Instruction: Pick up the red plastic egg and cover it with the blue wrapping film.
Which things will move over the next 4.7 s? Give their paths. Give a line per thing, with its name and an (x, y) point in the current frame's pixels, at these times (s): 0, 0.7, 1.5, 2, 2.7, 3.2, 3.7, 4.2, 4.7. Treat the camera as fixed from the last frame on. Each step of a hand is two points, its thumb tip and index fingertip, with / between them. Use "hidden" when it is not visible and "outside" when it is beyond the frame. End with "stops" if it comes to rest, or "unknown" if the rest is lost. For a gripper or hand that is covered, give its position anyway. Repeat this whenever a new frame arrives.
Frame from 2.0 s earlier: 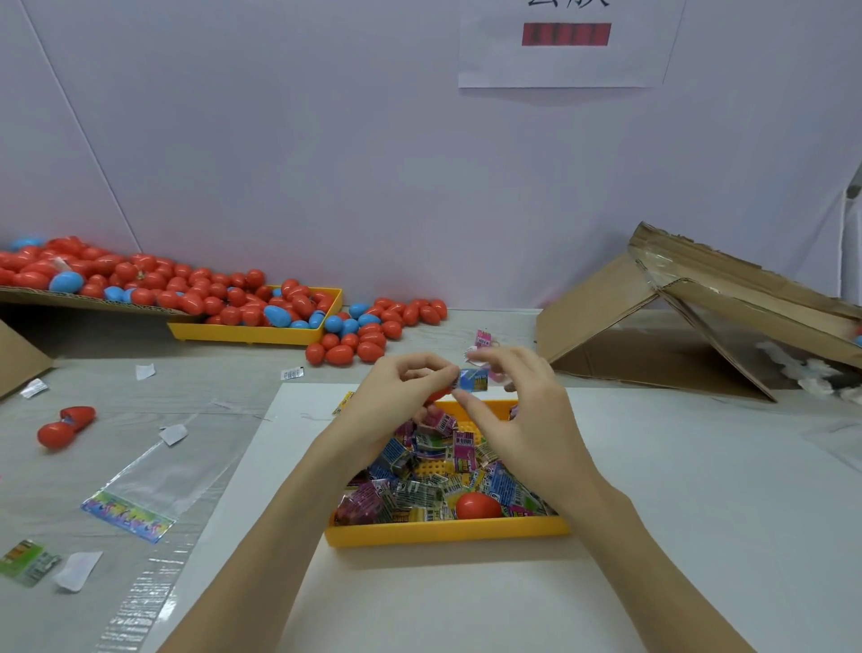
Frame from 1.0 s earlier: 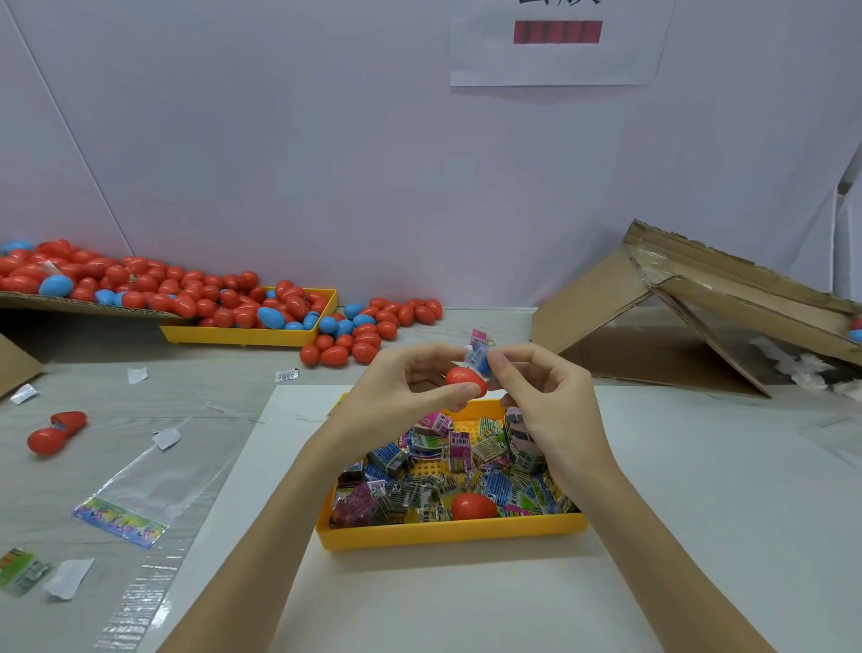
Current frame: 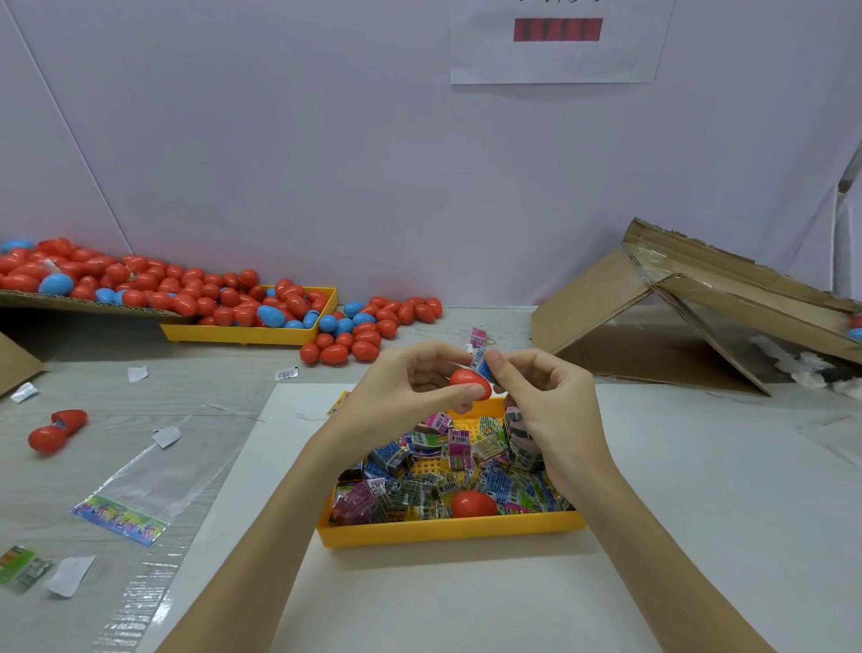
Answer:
red plastic egg: (470, 384) (468, 384) (453, 380) (457, 372) (482, 372) (477, 366) (474, 370) (480, 371) (483, 374)
blue wrapping film: (482, 364) (484, 364) (475, 370) (478, 366) (496, 380) (496, 367) (496, 375) (499, 382) (500, 387)
left hand: (482, 388)/(478, 359) (483, 394)/(476, 362) (472, 392)/(463, 362) (476, 384)/(466, 352) (477, 383)/(488, 341) (473, 362)/(482, 325) (468, 366)/(482, 329) (480, 371)/(492, 345) (486, 390)/(492, 339)
right hand: (497, 348)/(488, 358) (500, 345)/(491, 357) (490, 362)/(477, 368) (481, 372)/(472, 375) (493, 363)/(471, 375) (501, 352)/(483, 357) (500, 349)/(482, 361) (495, 355)/(475, 369) (496, 353)/(471, 376)

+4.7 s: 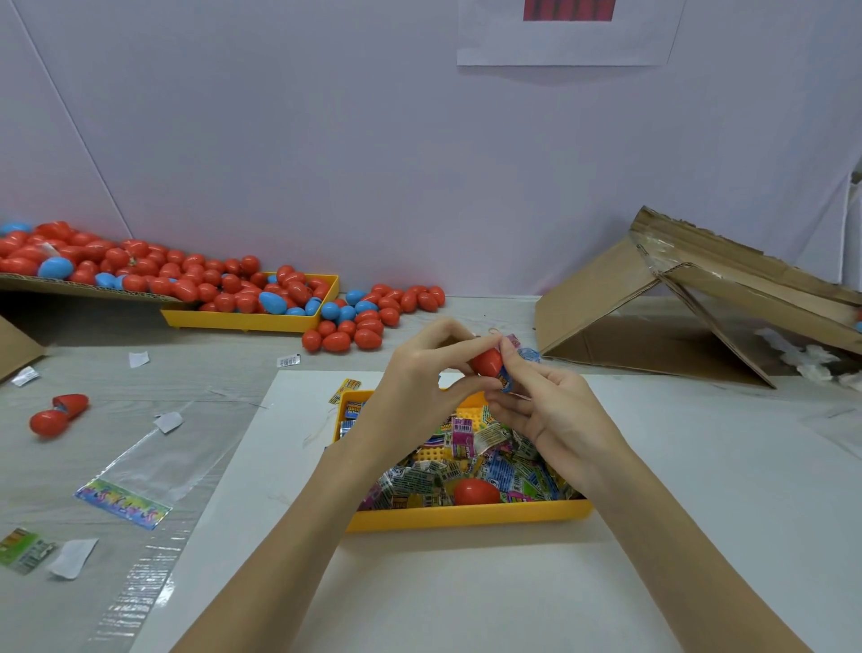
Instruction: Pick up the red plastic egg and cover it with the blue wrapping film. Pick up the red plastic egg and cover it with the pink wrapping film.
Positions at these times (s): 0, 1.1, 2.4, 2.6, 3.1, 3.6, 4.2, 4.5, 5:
blue wrapping film: (505, 376) (497, 359) hidden hidden hidden hidden hidden hidden hidden
red plastic egg: hidden hidden (414, 302) (431, 317) (462, 368) (427, 337) (442, 343) (436, 355) (458, 386)
pink wrapping film: hidden (463, 436) (463, 436) (463, 436) (463, 436) (461, 436) (473, 407) (477, 393) (482, 387)
left hand: (491, 378)/(498, 327) (478, 363)/(489, 322) (396, 343)/(395, 361) (403, 349)/(401, 344) (476, 380)/(473, 347) (415, 317)/(447, 329) (431, 333)/(447, 339) (427, 343)/(444, 341) (467, 364)/(464, 373)
right hand: (502, 341)/(475, 365) (496, 345)/(475, 355) (428, 308)/(420, 291) (418, 304)/(418, 303) (466, 348)/(451, 357) (449, 439)/(462, 419) (472, 399)/(465, 403) (480, 386)/(502, 418) (488, 374)/(466, 380)

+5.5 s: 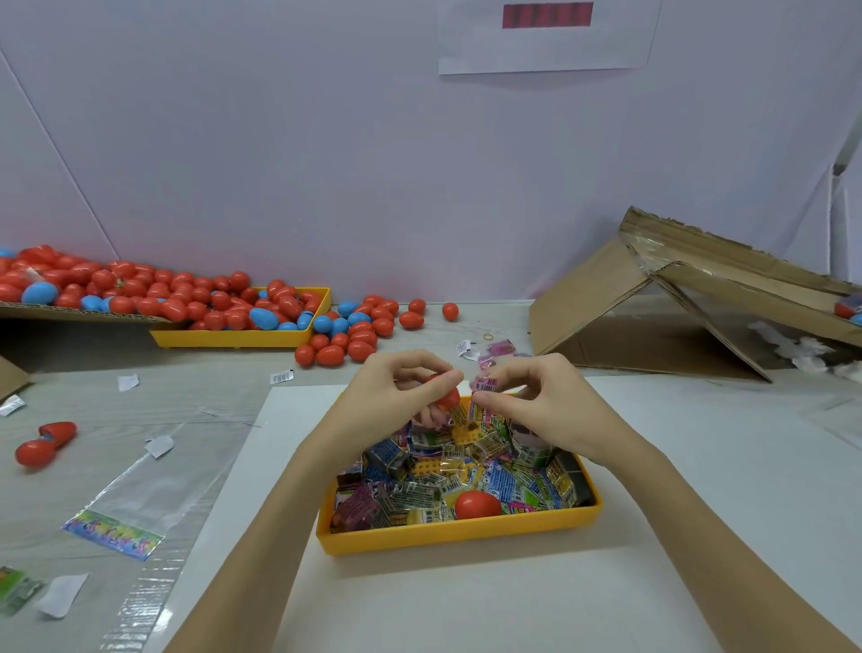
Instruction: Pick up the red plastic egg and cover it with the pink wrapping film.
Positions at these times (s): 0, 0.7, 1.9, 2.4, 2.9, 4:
red plastic egg: (448, 397) (461, 400) (462, 406) (453, 365) (464, 363) (463, 368)
pink wrapping film: (482, 385) (485, 399) (491, 406) (480, 364) (492, 346) (488, 359)
left hand: (457, 373)/(459, 374) (468, 389)/(489, 378) (474, 401)/(489, 375) (471, 372)/(466, 333) (476, 371)/(467, 323) (477, 369)/(478, 342)
right hand: (473, 393)/(476, 398) (474, 397)/(480, 420) (476, 408)/(483, 422) (488, 359)/(479, 353) (502, 351)/(487, 354) (494, 362)/(480, 360)

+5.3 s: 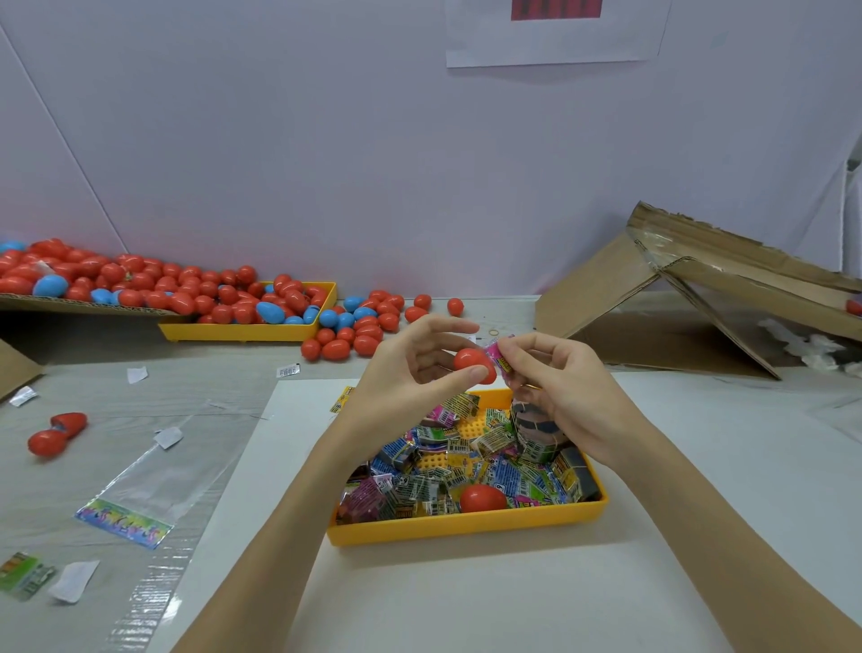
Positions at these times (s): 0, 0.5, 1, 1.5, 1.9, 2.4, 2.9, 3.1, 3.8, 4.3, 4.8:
red plastic egg: (474, 365) (473, 370) (460, 363) (458, 365) (469, 355) (468, 351) (463, 349) stops
left hand: (487, 367)/(476, 323) (488, 371)/(482, 326) (484, 370)/(469, 337) (481, 372)/(470, 334) (478, 363)/(472, 331) (473, 348)/(474, 319) (467, 342)/(473, 313) (467, 341)/(474, 314) (471, 351)/(471, 331) stops
right hand: (502, 343)/(489, 358) (496, 351)/(487, 360) (489, 361)/(486, 356) (489, 360)/(485, 360) (501, 347)/(489, 344) (499, 358)/(482, 351) (499, 349)/(486, 364) (500, 346)/(485, 361) (493, 354)/(477, 358) (492, 356)/(476, 364) (486, 359)/(472, 363)

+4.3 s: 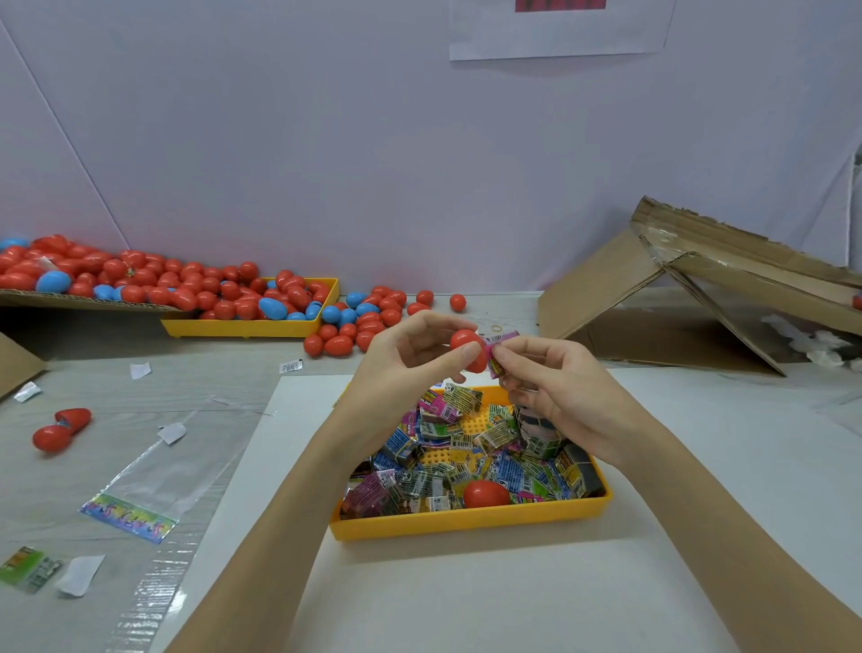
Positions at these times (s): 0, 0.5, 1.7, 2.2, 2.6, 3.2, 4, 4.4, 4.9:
red plastic egg: (469, 349) (464, 348) (469, 356) (488, 356) (496, 346) (497, 356) (493, 361) (582, 255) (747, 252)
pink wrapping film: (493, 357) (486, 356) (489, 355) (502, 355) (511, 349) (508, 362) (502, 357) (570, 256) (747, 250)
left hand: (476, 346)/(474, 326) (475, 347)/(472, 325) (485, 373)/(477, 325) (484, 370)/(494, 310) (499, 358)/(494, 311) (484, 367)/(493, 317) (486, 374)/(482, 334) (487, 356)/(480, 309) (416, 355)/(416, 351)
right hand: (496, 352)/(480, 360) (490, 355)/(475, 359) (490, 362)/(470, 355) (501, 357)/(475, 360) (510, 345)/(477, 354) (508, 354)/(474, 355) (501, 360)/(483, 349) (564, 267)/(581, 244) (565, 282)/(549, 265)

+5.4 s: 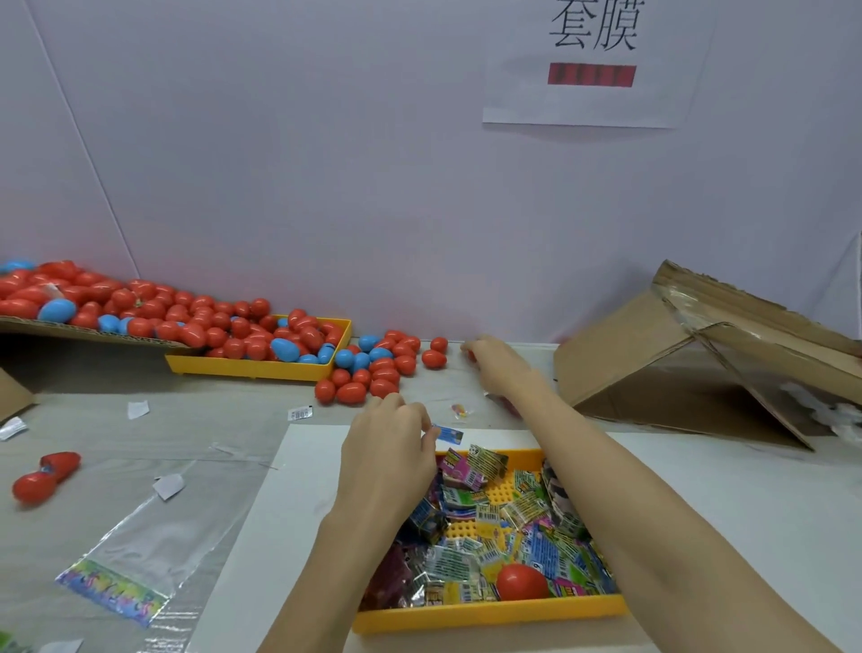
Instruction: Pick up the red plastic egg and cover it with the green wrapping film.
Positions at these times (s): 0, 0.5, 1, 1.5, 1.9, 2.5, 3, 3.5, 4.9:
red plastic egg: (470, 353) (501, 427) (443, 415) (457, 414) (459, 435) (468, 457) (457, 447) hidden (494, 455)
green wrapping film: hidden hidden (486, 461) (489, 454) (505, 462) (505, 462) (506, 448) (518, 431) (522, 432)
left hand: (433, 412)/(427, 409) (498, 416)/(477, 405) (424, 393)/(444, 387) (459, 397)/(456, 388) (435, 413)/(463, 424) (508, 438)/(499, 450) (493, 427)/(489, 436) (504, 422)/(514, 432) (511, 424)/(511, 444)
right hand: (493, 369)/(469, 352) (481, 439)/(479, 402) (492, 463)/(487, 441) (504, 440)/(491, 435) (487, 470)/(511, 469) (499, 471)/(516, 464) (513, 450)/(509, 432) (519, 439)/(519, 421) (532, 426)/(523, 427)

